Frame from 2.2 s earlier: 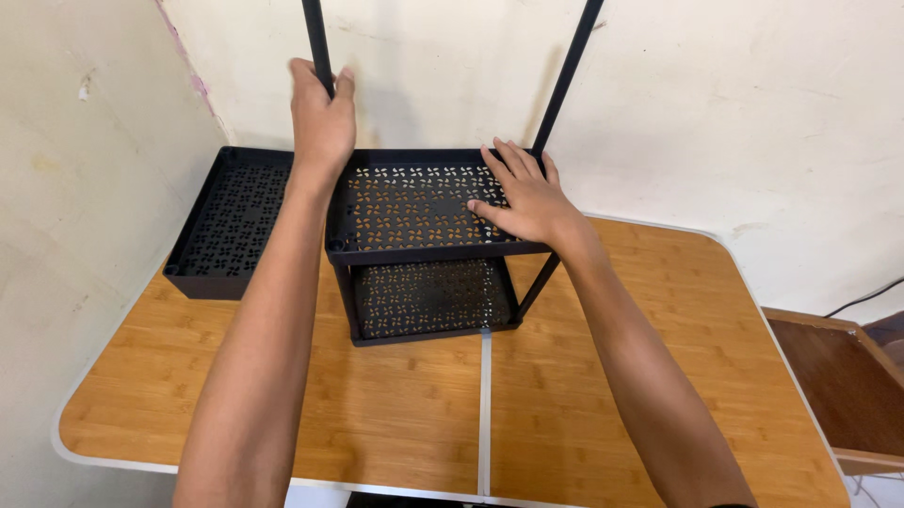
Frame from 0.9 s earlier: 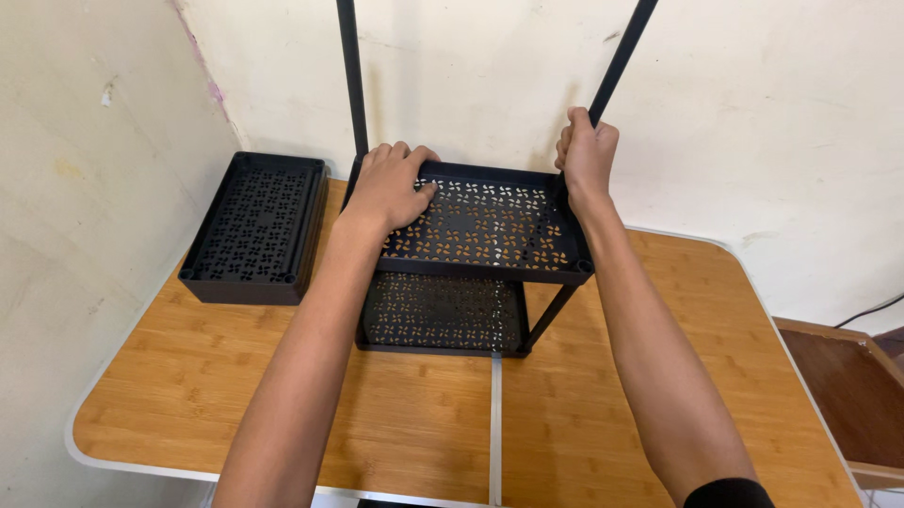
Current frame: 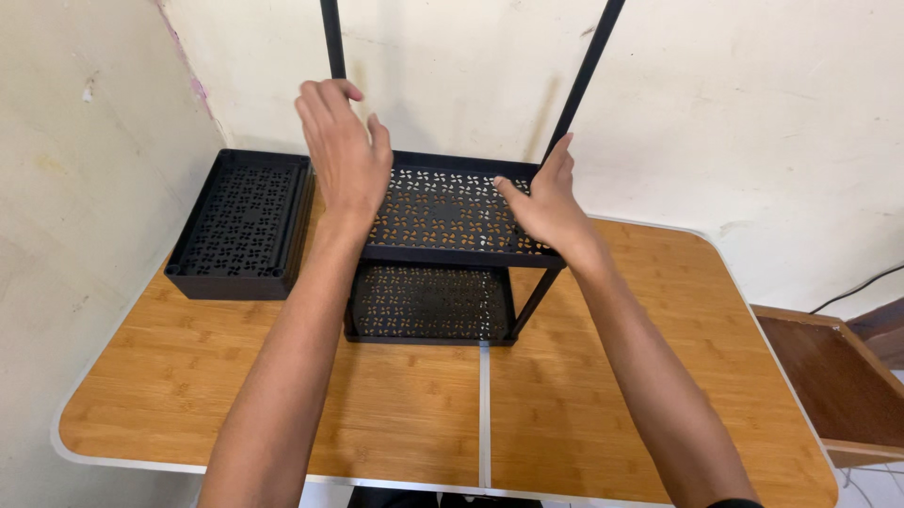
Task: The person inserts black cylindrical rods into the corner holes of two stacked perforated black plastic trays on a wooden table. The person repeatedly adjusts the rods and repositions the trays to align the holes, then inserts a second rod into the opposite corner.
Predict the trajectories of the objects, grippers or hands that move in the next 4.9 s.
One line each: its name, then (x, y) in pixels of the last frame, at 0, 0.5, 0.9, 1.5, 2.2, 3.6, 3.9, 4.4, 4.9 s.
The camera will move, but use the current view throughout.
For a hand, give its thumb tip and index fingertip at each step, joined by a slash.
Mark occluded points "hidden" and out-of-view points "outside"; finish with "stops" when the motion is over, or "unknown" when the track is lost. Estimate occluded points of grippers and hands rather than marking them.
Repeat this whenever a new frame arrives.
two-tier black perforated tray rack: (442, 247) (442, 250) (442, 248) (441, 244) (474, 241) (474, 241) (474, 241) (474, 241) (454, 239)
black cylindrical rod: (336, 63) (333, 72) (330, 72) (339, 67) (366, 57) stops
black cylindrical rod: (290, 219) hidden hidden hidden hidden (266, 200) (234, 153) (241, 72) (312, 70)
left hand: (368, 123)/(351, 100) (362, 89)/(345, 88) (348, 57)/(343, 102) (389, 117)/(356, 98) (353, 177)/(337, 153) (279, 238)/(275, 238) (269, 211)/(266, 199) (303, 174)/(300, 148) (377, 157)/(364, 145)
right hand: (498, 183)/(572, 141) (491, 206)/(549, 139) (495, 203)/(552, 137) (502, 200)/(558, 137) (463, 173)/(487, 136) (299, 263)/(279, 224) (294, 240)/(264, 185) (307, 195)/(291, 138) (417, 248)/(426, 199)

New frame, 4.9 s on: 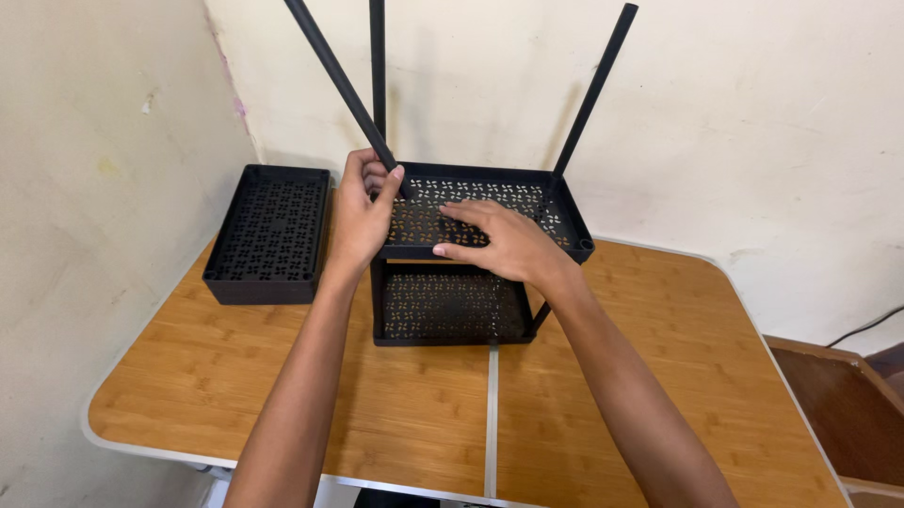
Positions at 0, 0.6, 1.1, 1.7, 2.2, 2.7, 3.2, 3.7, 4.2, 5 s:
two-tier black perforated tray rack: (470, 251) (476, 223) (477, 224) (473, 232) (462, 241) stops
black cylindrical rod: (346, 89) (367, 107) (387, 107) (385, 111) (373, 116) stops
left hand: (401, 170)/(389, 158) (393, 168)/(388, 157) (398, 187)/(392, 170) (392, 203)/(388, 182) (388, 93)/(397, 128) (396, 80)/(407, 127) (379, 36)/(387, 105) (378, 62)/(399, 122) (381, 100)/(401, 149) (371, 97)/(384, 160)
right hand: (435, 255)/(445, 210) (446, 223)/(459, 196) (472, 244)/(454, 195) (471, 256)/(448, 205) (464, 212)/(466, 195) (474, 206)/(472, 187) (481, 207)/(477, 188) (482, 203)/(477, 185) stops

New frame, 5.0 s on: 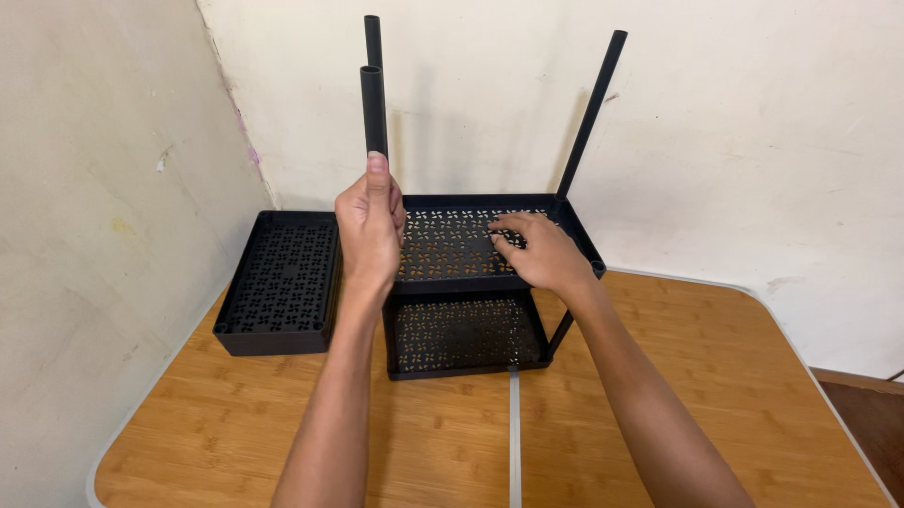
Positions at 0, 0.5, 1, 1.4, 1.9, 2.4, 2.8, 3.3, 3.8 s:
left hand: (376, 154)/(392, 212) (376, 161)/(396, 213) (377, 180)/(399, 223) (366, 178)/(389, 227) (357, 184)/(382, 235) (373, 97)/(399, 136) (360, 89)/(391, 147) (347, 93)/(378, 158) (363, 128)/(384, 189)

